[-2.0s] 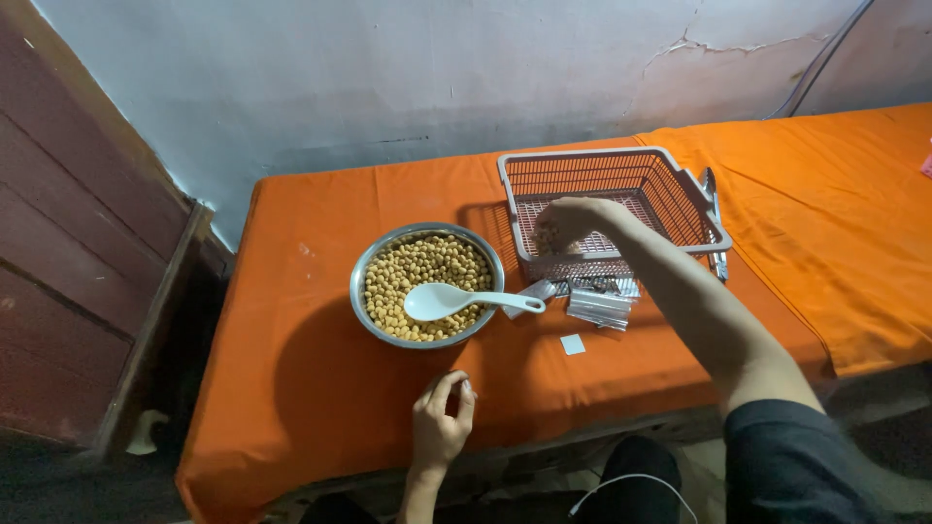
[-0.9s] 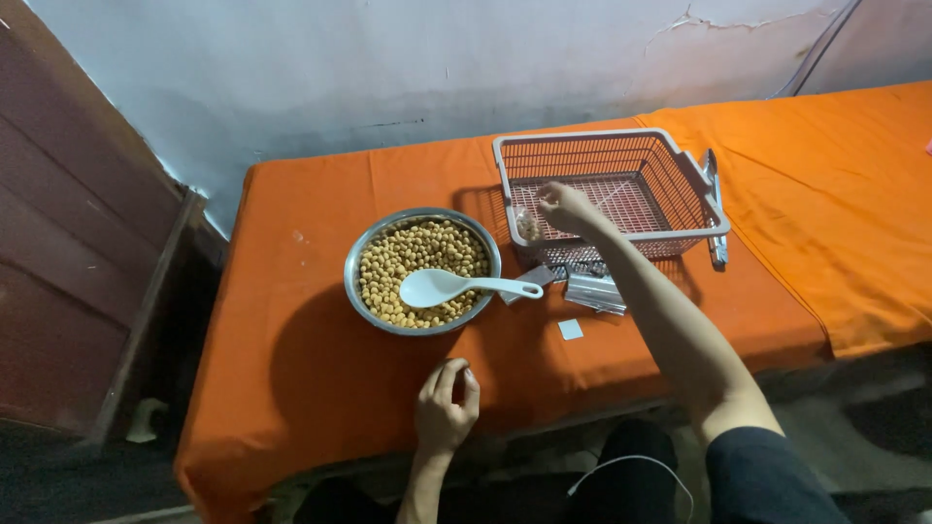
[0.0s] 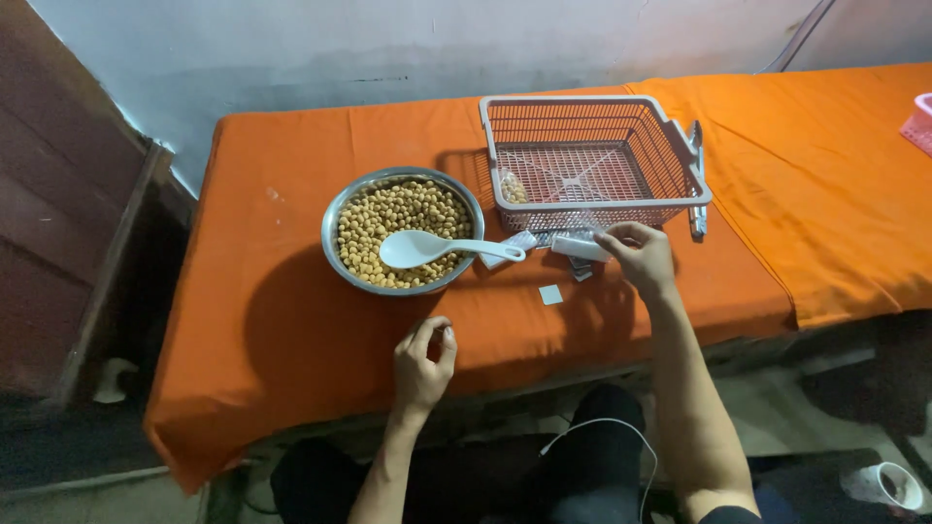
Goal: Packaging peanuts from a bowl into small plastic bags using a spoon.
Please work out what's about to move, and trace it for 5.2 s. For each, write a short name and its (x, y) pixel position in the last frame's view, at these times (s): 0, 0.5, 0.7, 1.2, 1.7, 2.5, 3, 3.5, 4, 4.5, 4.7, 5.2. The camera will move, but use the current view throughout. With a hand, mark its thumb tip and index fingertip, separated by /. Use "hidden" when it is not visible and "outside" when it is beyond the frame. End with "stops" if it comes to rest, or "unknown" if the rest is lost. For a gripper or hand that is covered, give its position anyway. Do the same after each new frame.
clear plastic bag: (582, 240) (624, 214) (618, 232) (617, 241) (611, 247) (628, 250) (652, 259) (570, 345) (532, 393) (509, 391) (496, 378) (479, 383)
white plastic spoon: (441, 246) (441, 246) (441, 246) (441, 246) (441, 246) (441, 246) (441, 249) (442, 266) stops
left hand: (447, 330)/(450, 325) (503, 325)/(502, 316) (558, 298)/(547, 270) (593, 249)/(579, 217) (592, 253)/(585, 238) (575, 245)/(574, 232) (555, 268)/(565, 250) (545, 332)/(540, 305) (531, 377)/(520, 363) (463, 401)/(465, 403) (443, 378)/(452, 386) (434, 387)/(422, 415)
right hand: (596, 241)/(603, 234) (631, 213)/(646, 202) (639, 221)/(641, 214) (638, 234)/(639, 228) (636, 232)/(639, 228) (678, 240)/(682, 237) (666, 266)/(670, 258) (566, 349)/(569, 357) (557, 342)/(555, 339) (561, 326)/(565, 344) (549, 325)/(545, 327) (546, 329)/(553, 311)

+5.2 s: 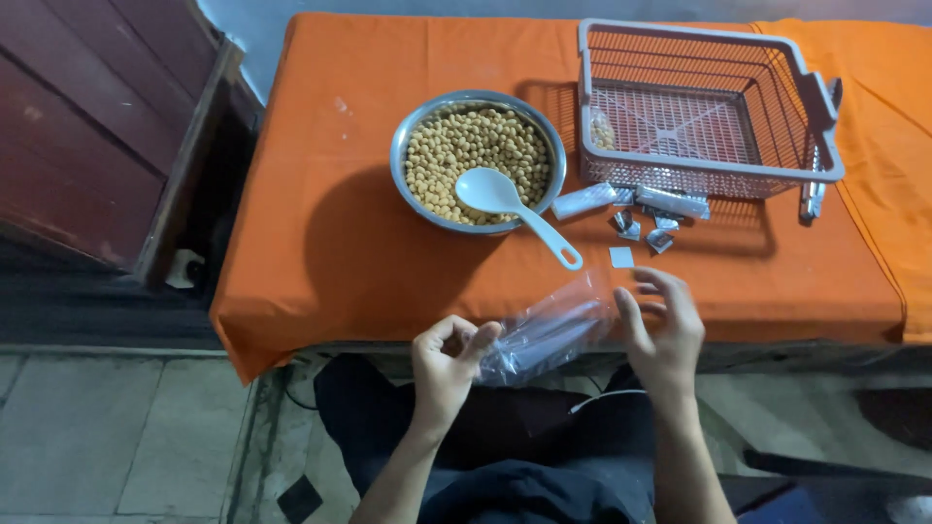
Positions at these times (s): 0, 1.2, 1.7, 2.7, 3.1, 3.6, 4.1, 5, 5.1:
clear plastic bag: (542, 336) (505, 339) (510, 342) (500, 319) (491, 333) (511, 332) (502, 330) (490, 314) (499, 316)
left hand: (494, 331)/(476, 357) (505, 352)/(494, 341) (508, 348)/(487, 336) (480, 337)/(475, 333) (474, 353)/(470, 371) (497, 345)/(500, 348) (492, 336)/(477, 358) (471, 322)/(473, 315) (478, 334)/(481, 318)
right hand: (623, 292)/(633, 274) (525, 355)/(520, 338) (524, 380)/(521, 330) (528, 337)/(526, 335) (522, 346)/(514, 340) (521, 333)/(533, 328) (514, 343)/(534, 351) (514, 317)/(506, 309) (513, 311)/(522, 314)

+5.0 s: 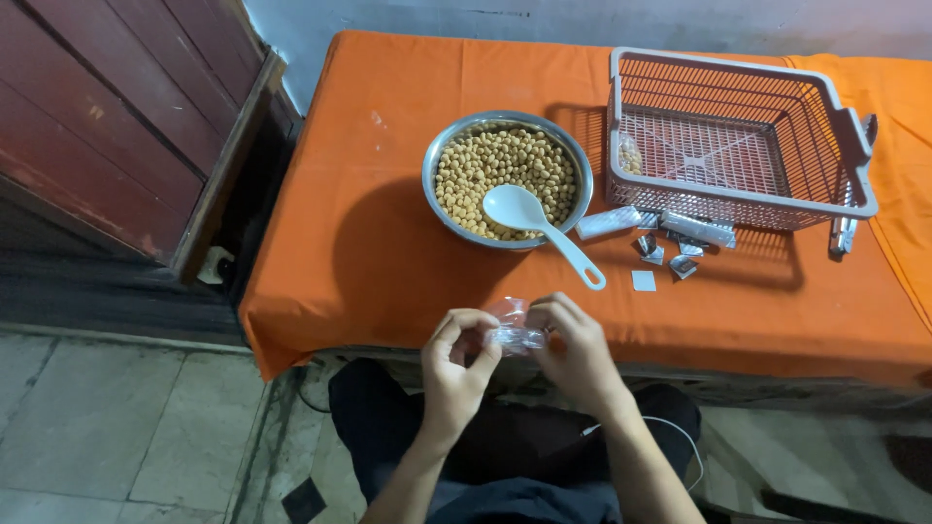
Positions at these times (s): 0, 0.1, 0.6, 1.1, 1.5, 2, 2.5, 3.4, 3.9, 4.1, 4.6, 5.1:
clear plastic bag: (514, 329) (523, 332) (527, 339) (505, 321) (498, 328) (503, 331) (498, 335) (506, 346) (511, 337) (512, 337) (509, 332) (512, 343)
left hand: (495, 335)/(497, 328) (501, 348)/(505, 332) (496, 326)/(530, 296) (508, 321)/(514, 283) (485, 314)/(504, 297) (508, 306)/(503, 295) (499, 313)/(519, 278) (540, 358)/(527, 316) (527, 343)/(519, 300) (517, 336)/(518, 301) (495, 340)/(507, 286) (494, 325)/(514, 300)
right hand: (536, 333)/(529, 326) (537, 328)/(545, 331) (526, 329)/(530, 313) (531, 327)/(503, 321) (513, 332)/(498, 324) (502, 339)/(491, 342) (500, 342)/(508, 348) (527, 345)/(514, 362) (516, 351)/(508, 357) (520, 349)/(515, 355) (546, 346)/(527, 344) (511, 353)/(507, 333)

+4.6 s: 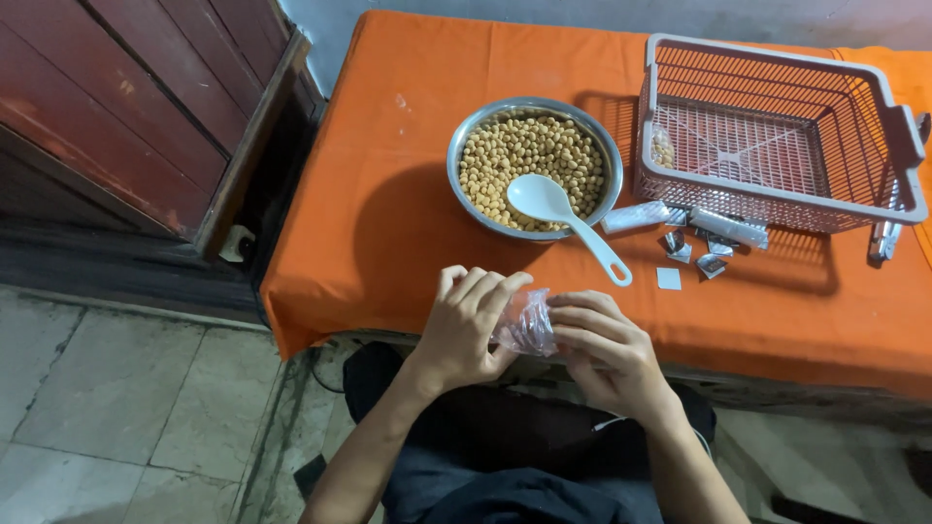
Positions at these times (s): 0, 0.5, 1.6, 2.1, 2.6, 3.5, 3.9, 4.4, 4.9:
clear plastic bag: (527, 325) (530, 337) (528, 333) (530, 321) (532, 311) (518, 301) (507, 300) (522, 302) (519, 328)
left hand: (512, 332)/(527, 277) (512, 317)/(534, 292) (547, 342)/(544, 280) (547, 340)/(520, 290) (511, 315)/(509, 299) (498, 348)/(496, 336) (488, 328)/(484, 317) (500, 321)/(487, 317) (512, 358)/(507, 348)
right hand: (565, 341)/(546, 338) (528, 346)/(526, 325) (539, 332)/(520, 324) (551, 310)/(554, 289) (557, 313)/(560, 281) (528, 337)/(535, 313) (534, 333)/(551, 341) (526, 355)/(537, 342) (527, 377)/(554, 367)

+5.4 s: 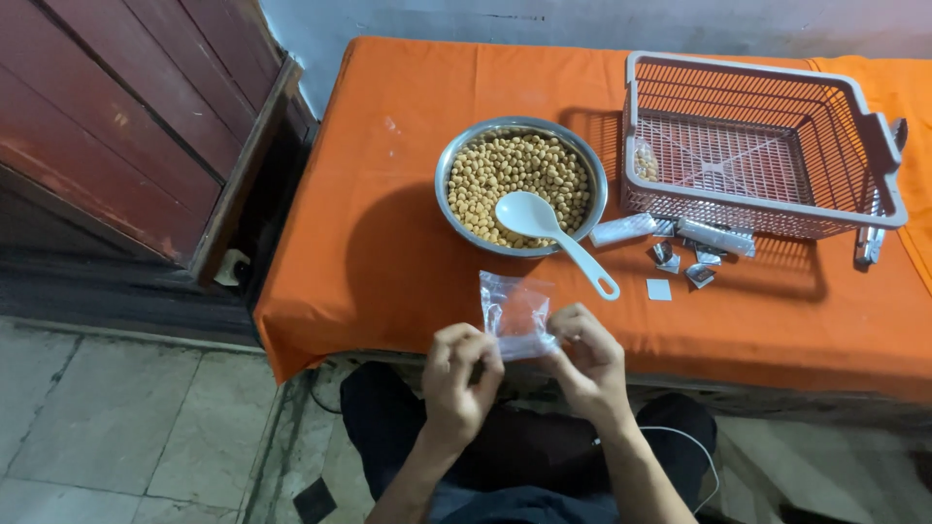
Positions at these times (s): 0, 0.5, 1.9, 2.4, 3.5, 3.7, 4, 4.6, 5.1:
clear plastic bag: (515, 317) (501, 322) (519, 320) (509, 336) (471, 276) (464, 274) (462, 265) (489, 209) (507, 189)
white plastic spoon: (553, 231) (553, 231) (553, 231) (553, 231) (552, 208) (586, 150) (564, 190) (590, 170) (557, 167)
left hand: (493, 349)/(493, 338) (502, 355)/(494, 343) (504, 320)/(506, 285) (478, 334)/(505, 299) (505, 287)/(451, 234) (502, 287)/(443, 231) (501, 281)/(439, 226) (509, 232)/(475, 163) (532, 191)/(483, 146)
right hand: (544, 343)/(556, 351) (531, 343)/(543, 339) (556, 325)/(554, 309) (522, 350)/(512, 325) (565, 228)/(566, 215) (600, 167)/(603, 160) (566, 191)/(578, 202) (601, 177)/(600, 162) (572, 180)/(565, 160)

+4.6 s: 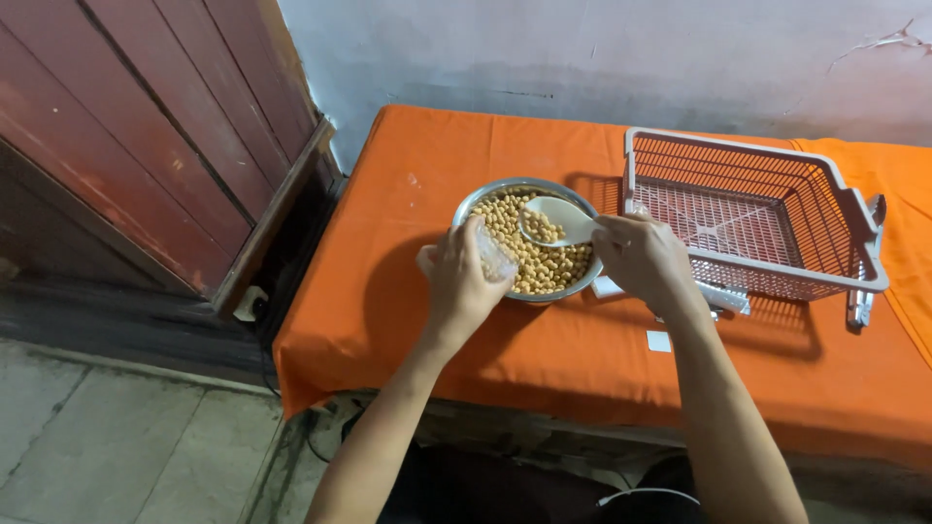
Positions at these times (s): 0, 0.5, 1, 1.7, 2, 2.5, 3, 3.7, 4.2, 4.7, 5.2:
clear plastic bag: (494, 258) (510, 241) (497, 234) (500, 250) (509, 247) stops
white plastic spoon: (584, 227) (554, 223) (576, 229) (578, 233) (560, 227) (557, 225) (569, 242) (560, 231) (575, 224) (584, 240) (562, 235)
left hand: (511, 279)/(482, 216) (532, 243)/(490, 203) (520, 242)/(482, 202) (521, 263)/(490, 218) (530, 254)/(494, 219) (531, 253)/(491, 219) (527, 251)/(496, 218) (528, 258)/(496, 223) stops
right hand: (594, 233)/(593, 220) (568, 234)/(561, 217) (578, 243)/(582, 230) (583, 237)/(586, 233) (563, 233)/(568, 220) (561, 234)/(567, 222) (572, 245)/(574, 245) (565, 235)/(571, 233) (577, 228)/(581, 231) (587, 236)/(593, 239) (569, 236)/(570, 235)

